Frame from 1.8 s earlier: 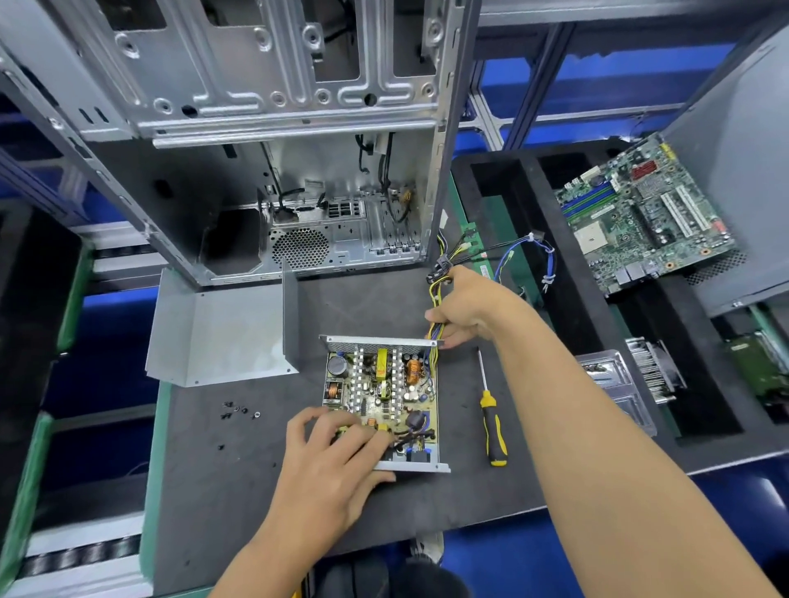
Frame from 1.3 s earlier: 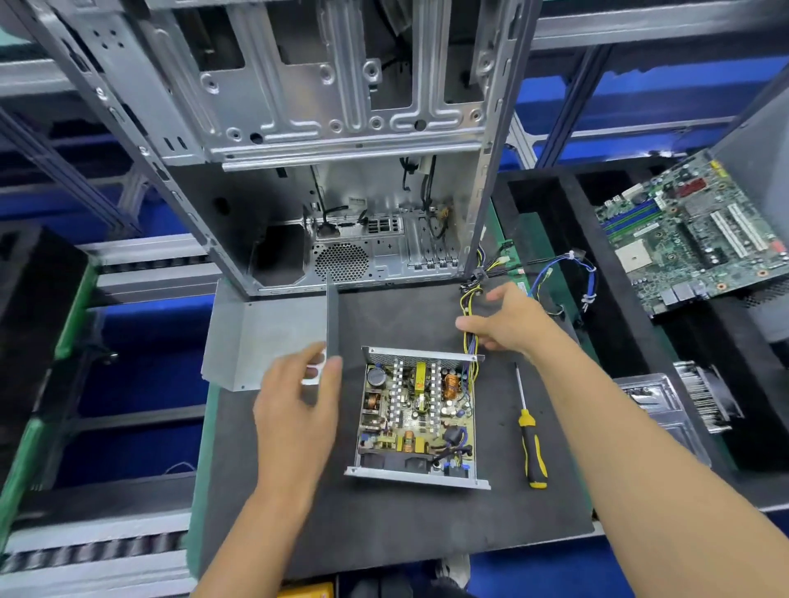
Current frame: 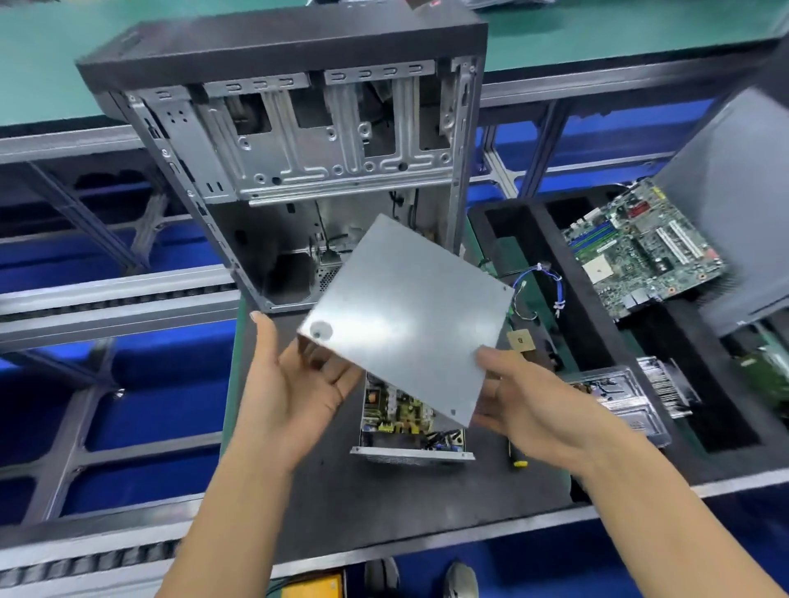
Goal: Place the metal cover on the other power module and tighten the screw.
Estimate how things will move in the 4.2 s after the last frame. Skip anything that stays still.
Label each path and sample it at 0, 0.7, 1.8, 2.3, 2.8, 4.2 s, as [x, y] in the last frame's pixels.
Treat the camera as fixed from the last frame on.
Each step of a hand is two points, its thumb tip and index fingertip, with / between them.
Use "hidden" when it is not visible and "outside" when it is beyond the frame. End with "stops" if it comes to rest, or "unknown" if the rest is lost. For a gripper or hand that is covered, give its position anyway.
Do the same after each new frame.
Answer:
grey metal cover: [409, 318] [433, 375] [412, 376] [418, 379] [411, 385] [405, 390]
left hand: [264, 308]/[344, 307] [413, 331]/[415, 336] [375, 358]/[383, 375] [373, 358]/[379, 381] [367, 368]/[379, 382] [369, 368]/[376, 395]
right hand: [466, 357]/[442, 358] [498, 313]/[472, 290] [454, 369]/[457, 364] [453, 369]/[458, 361] [448, 374]/[452, 368] [493, 335]/[468, 357]

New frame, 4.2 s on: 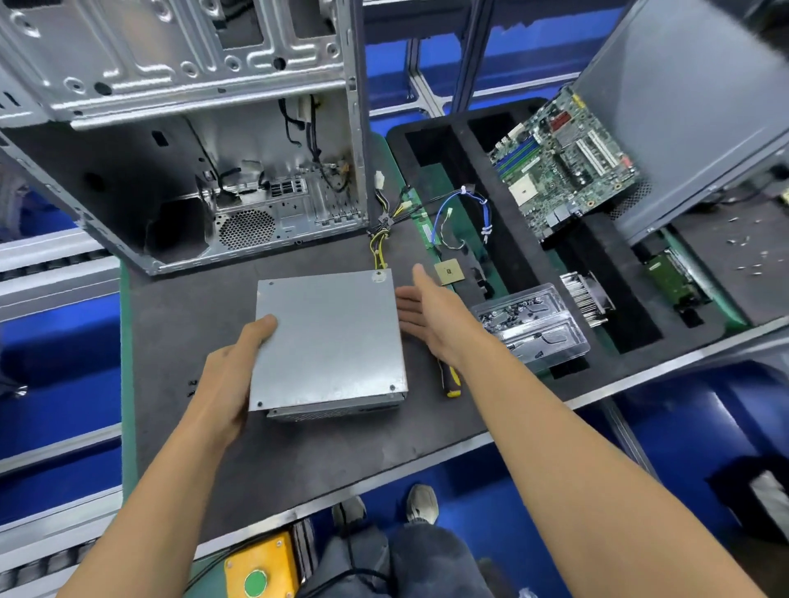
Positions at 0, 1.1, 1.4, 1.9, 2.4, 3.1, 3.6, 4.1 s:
left hand: [275, 321]/[293, 349] [272, 324]/[281, 341] [272, 325]/[281, 339] [269, 326]/[281, 343] [272, 326]/[284, 346] [277, 318]/[282, 344] [277, 320]/[286, 352] [275, 321]/[277, 355]
right hand: [415, 268]/[394, 295] [384, 266]/[388, 295] [380, 263]/[391, 294] [386, 263]/[383, 301] [380, 253]/[381, 299] [367, 268]/[386, 309] [393, 303]/[390, 270] [386, 310]/[381, 270]

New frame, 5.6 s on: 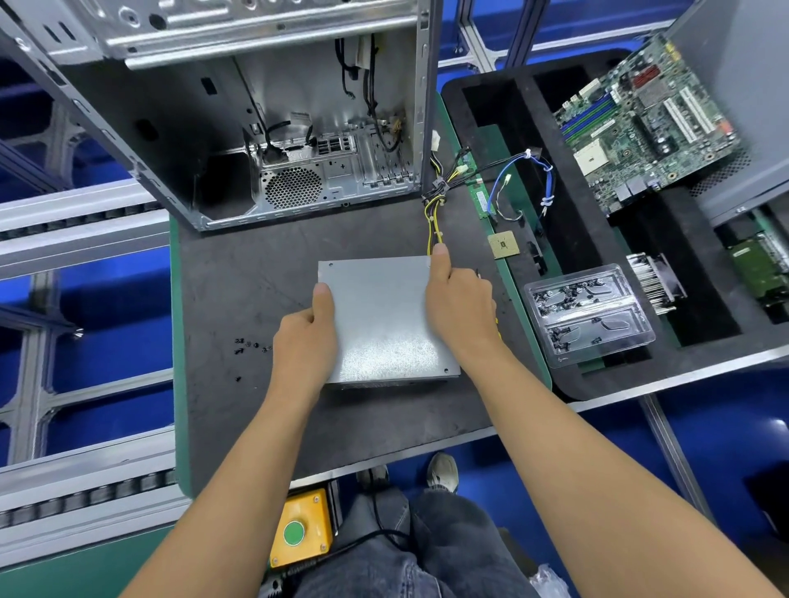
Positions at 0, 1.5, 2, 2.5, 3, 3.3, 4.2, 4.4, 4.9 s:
left hand: [321, 284]/[330, 328] [306, 324]/[333, 339] [356, 386]/[318, 323] [361, 388]/[318, 329] [259, 432]/[250, 398] [220, 431]/[225, 416] [268, 351]/[265, 344] [262, 349]/[260, 350] [195, 361]/[206, 360]
right hand: [442, 245]/[438, 284] [302, 287]/[327, 300] [342, 258]/[359, 277] [327, 260]/[347, 254] [233, 327]/[276, 359] [341, 247]/[378, 290] [339, 269]/[371, 307] [338, 270]/[376, 305] [245, 342]/[243, 319]

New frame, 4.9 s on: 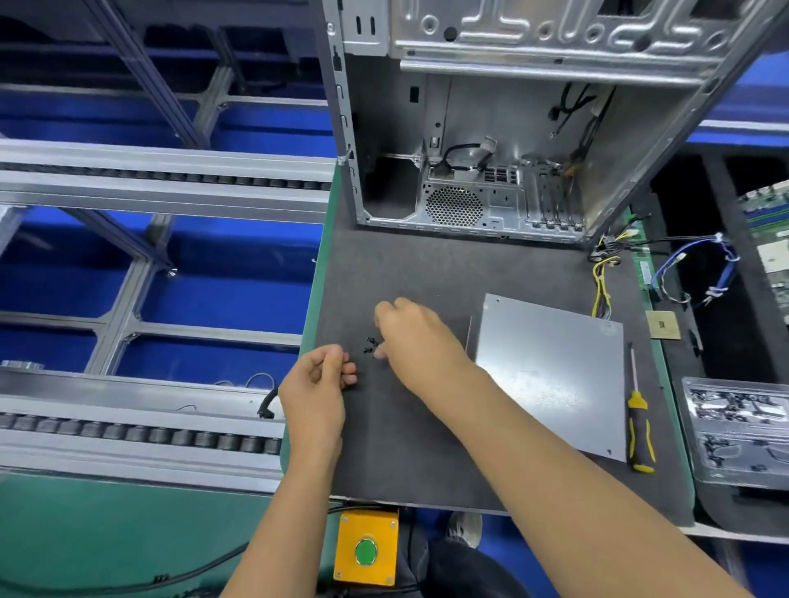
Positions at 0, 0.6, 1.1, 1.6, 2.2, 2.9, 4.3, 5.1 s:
yellow and black screwdriver: [637, 408] [637, 408] [637, 408] [637, 408] [637, 408] [716, 368] [571, 386] [570, 346]
small black screw: hidden hidden hidden hidden hidden [459, 333] [478, 362] [486, 361]
left hand: [332, 349]/[341, 350] [363, 355]/[372, 353] [366, 338]/[407, 347] [343, 370]/[353, 367] [434, 363]/[443, 352] [451, 338]/[456, 322] [471, 362]/[471, 346] [480, 359]/[476, 342]
right hand: [383, 346]/[388, 323] [386, 337]/[398, 334] [420, 347]/[401, 329] [392, 340]/[394, 335] [443, 353]/[454, 346] [707, 370]/[694, 373] [584, 381]/[567, 387] [549, 340]/[552, 339]

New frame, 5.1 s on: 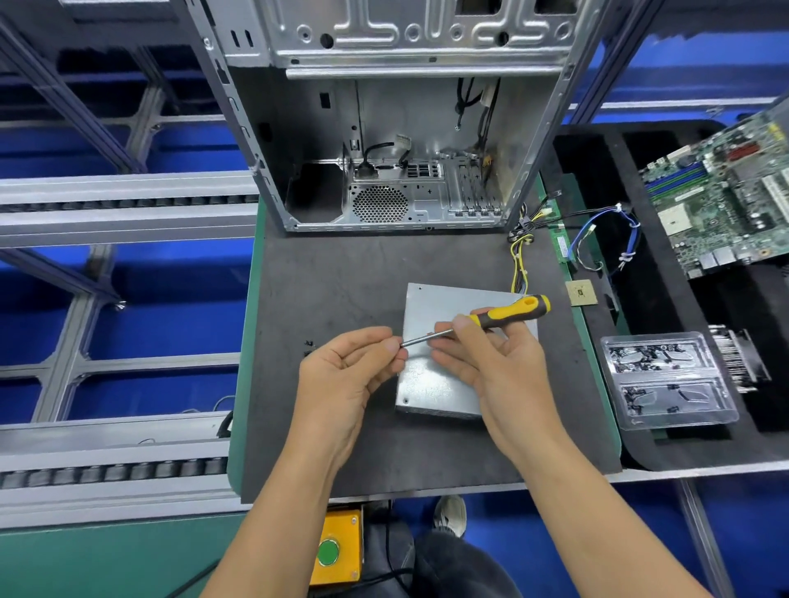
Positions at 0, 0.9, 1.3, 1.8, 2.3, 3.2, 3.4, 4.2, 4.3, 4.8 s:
yellow and black screwdriver: [478, 321] [469, 348] [453, 354] [422, 360] [409, 366] [397, 392] [411, 398] [419, 380] [415, 392] [403, 390]
small black screw: [402, 345] [406, 398] [407, 397] [409, 393] [411, 389] [407, 397] [408, 395] hidden hidden hidden
left hand: [395, 344]/[392, 329] [399, 397]/[394, 387] [399, 395]/[394, 387] [409, 403]/[398, 389] [413, 396]/[409, 391] [413, 401]/[407, 385] [413, 396]/[408, 393] [416, 389]/[406, 399] [411, 389]/[411, 396] [420, 390]/[410, 391]
right hand: [458, 317]/[464, 317] [443, 349]/[460, 339] [422, 360]/[440, 348] [386, 380]/[426, 355] [415, 367]/[399, 332] [381, 394]/[405, 366] [377, 395]/[425, 345] [371, 400]/[406, 347] [404, 393]/[398, 363] [383, 376]/[436, 341]

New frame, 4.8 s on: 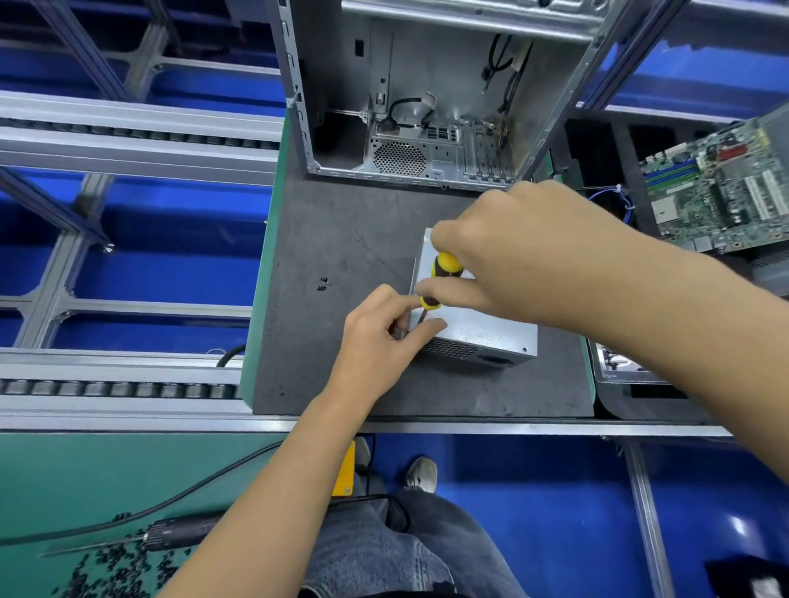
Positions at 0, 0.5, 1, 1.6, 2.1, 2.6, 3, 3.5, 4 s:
yellow and black screwdriver: [435, 290] [441, 294] [444, 293] [457, 286] [495, 256] [474, 272] [473, 271] [471, 271] [465, 268]
left hand: [431, 319]/[423, 318] [387, 305]/[399, 294] [362, 302]/[379, 309] [365, 284]/[380, 292] [386, 292]/[395, 283] [391, 285]/[398, 278] [392, 290]/[403, 281] [389, 291]/[404, 283] [384, 290]/[399, 283]
right hand: [419, 276]/[467, 252] [409, 273]/[468, 250] [424, 303]/[433, 269] [435, 281]/[461, 276] [526, 228]/[531, 258] [504, 243]/[503, 258] [503, 243]/[503, 260] [500, 242]/[501, 264] [479, 243]/[493, 263]

